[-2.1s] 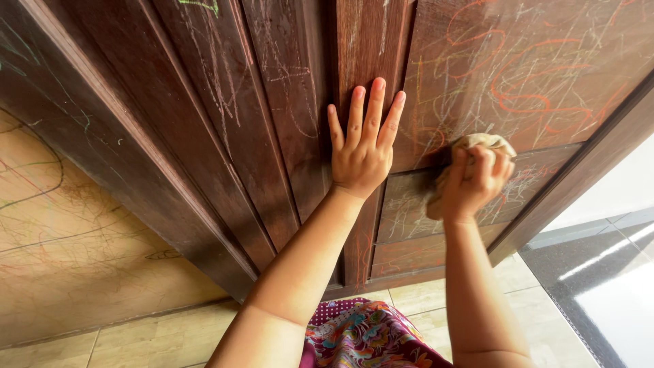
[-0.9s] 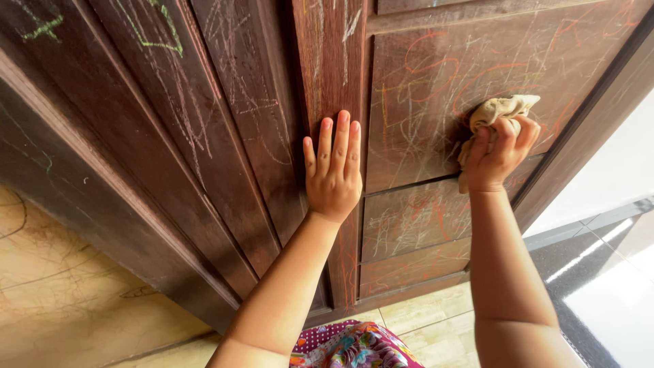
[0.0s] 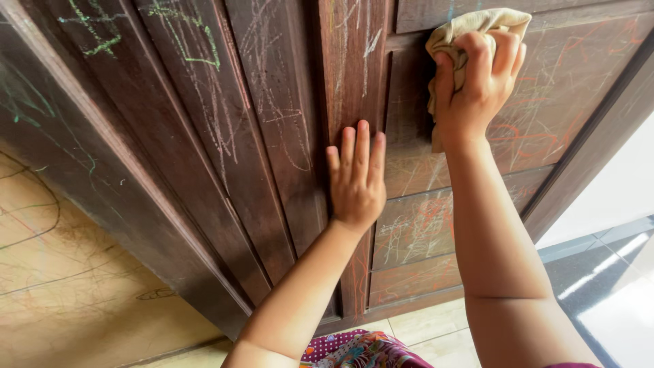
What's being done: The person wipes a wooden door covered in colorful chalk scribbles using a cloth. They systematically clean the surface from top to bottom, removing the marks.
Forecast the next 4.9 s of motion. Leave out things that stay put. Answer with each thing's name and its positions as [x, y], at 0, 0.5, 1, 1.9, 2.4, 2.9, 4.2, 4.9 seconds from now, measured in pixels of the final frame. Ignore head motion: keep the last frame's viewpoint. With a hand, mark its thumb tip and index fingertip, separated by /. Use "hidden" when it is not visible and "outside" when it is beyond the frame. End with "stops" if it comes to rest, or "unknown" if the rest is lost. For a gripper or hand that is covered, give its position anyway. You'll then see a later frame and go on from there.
beige cleaning cloth: [470, 41] [459, 176] [515, 27] [554, 52] [550, 84] [536, 130] hidden [547, 157]
left hand: [378, 160]/[385, 133] [419, 164]/[419, 128] [427, 162]/[421, 128] [430, 152]/[422, 117] [419, 164]/[422, 132] [431, 163]/[432, 128] [424, 155]/[420, 121] [421, 158]/[413, 120]
right hand: [443, 50]/[460, 42] [440, 179]/[454, 176] [490, 37]/[510, 28] [539, 65]/[549, 64] [554, 77]/[571, 74] [536, 115]/[545, 118] unknown

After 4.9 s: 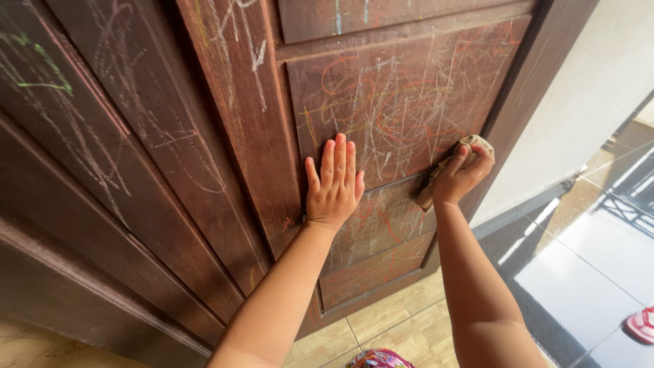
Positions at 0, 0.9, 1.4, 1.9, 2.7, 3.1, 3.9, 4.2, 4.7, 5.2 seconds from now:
beige cleaning cloth: [457, 158] [402, 19] [450, 16] [518, 34] [348, 174] [334, 118] [340, 166] [420, 125] [511, 95] [510, 94]
left hand: [359, 172]/[348, 142] [313, 151]/[288, 125] [311, 154]/[288, 126] [308, 150]/[286, 122] [294, 162]/[291, 130] [290, 166]/[284, 136] [311, 166]/[301, 137] [399, 157]/[403, 127] [434, 130]/[439, 94] [429, 134]/[434, 101]
right hand: [464, 146]/[474, 147] [385, 41]/[391, 35] [429, 39]/[438, 36] [508, 41]/[518, 30] [348, 186]/[350, 178] [317, 135]/[323, 130] [336, 183]/[332, 176] [407, 140]/[408, 134] [547, 93]/[549, 83] [519, 90]/[529, 76]

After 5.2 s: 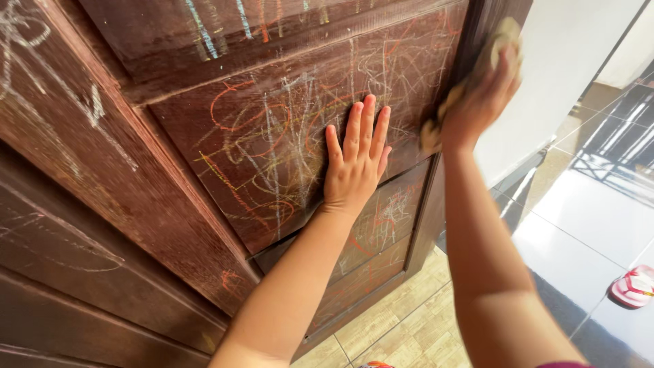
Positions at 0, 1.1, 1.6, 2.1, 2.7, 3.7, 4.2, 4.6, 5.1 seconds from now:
beige cleaning cloth: [480, 77] [453, 68] [460, 134] [469, 66] [315, 278] outside [66, 366] [97, 357] [125, 349]
left hand: [388, 142]/[386, 104] [381, 140]/[374, 108] [388, 142]/[385, 105] [386, 143]/[381, 112] [303, 287]/[268, 224] outside unknown
right hand: [491, 71]/[501, 52] [506, 37]/[515, 13] [489, 120]/[495, 103] [491, 63]/[504, 44] [316, 238]/[304, 222] [114, 292]/[91, 271] [115, 297]/[105, 267] [113, 291]/[98, 264] [129, 289]/[106, 262]

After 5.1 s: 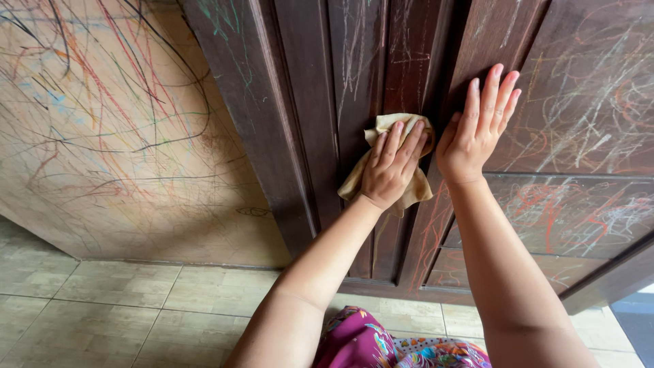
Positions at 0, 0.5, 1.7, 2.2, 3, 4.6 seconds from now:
beige cleaning cloth: [393, 158] [422, 6] hidden [341, 160] [332, 196] hidden
left hand: [414, 155]/[424, 133] outside unknown
right hand: [461, 110]/[476, 78] [456, 107]/[471, 78] [450, 118]/[465, 87] [453, 125]/[468, 94] [450, 140]/[471, 111] [435, 187]/[462, 164]

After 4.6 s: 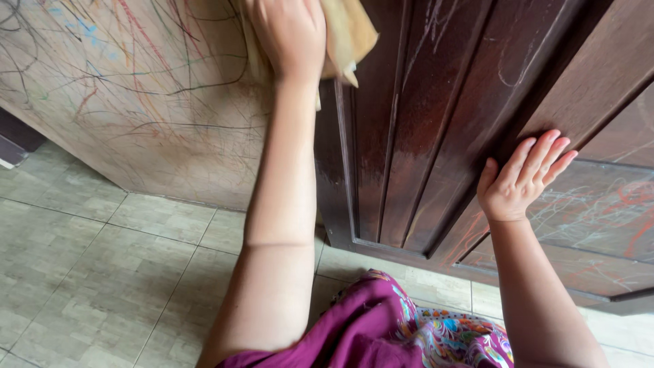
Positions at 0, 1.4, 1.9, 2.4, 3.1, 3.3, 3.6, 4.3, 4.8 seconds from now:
beige cleaning cloth: hidden [356, 190] [396, 113] [395, 190] [469, 117] [440, 169] [432, 171] [447, 145] [512, 200]
right hand: [491, 158]/[532, 136] [491, 157]/[531, 138] [492, 158]/[530, 139] [490, 157]/[526, 136] [524, 167]/[531, 141] [527, 171]/[530, 144] [522, 175]/[519, 151] [532, 183]/[527, 158] [494, 224]/[529, 199]

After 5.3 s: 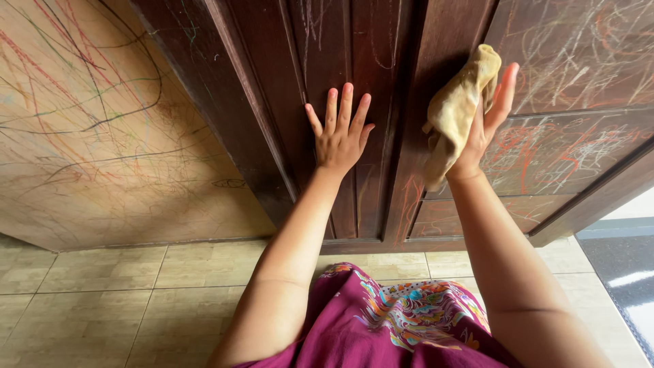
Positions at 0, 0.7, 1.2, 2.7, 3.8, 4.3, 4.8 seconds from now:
beige cleaning cloth: [460, 112] [409, 159] [438, 74] [450, 78] [481, 130] [466, 200] [574, 87]
left hand: [372, 119]/[367, 93] [367, 128]/[364, 103] [369, 121]/[369, 96] [395, 163]/[388, 138] [442, 123]/[443, 96] [445, 125]/[443, 98] [448, 115]/[447, 86]
right hand: [449, 107]/[472, 78] [404, 166]/[419, 146] [430, 90]/[456, 63] [444, 96]/[450, 78] [462, 135]/[484, 127] [458, 200]/[480, 197] [565, 85]/[594, 74]

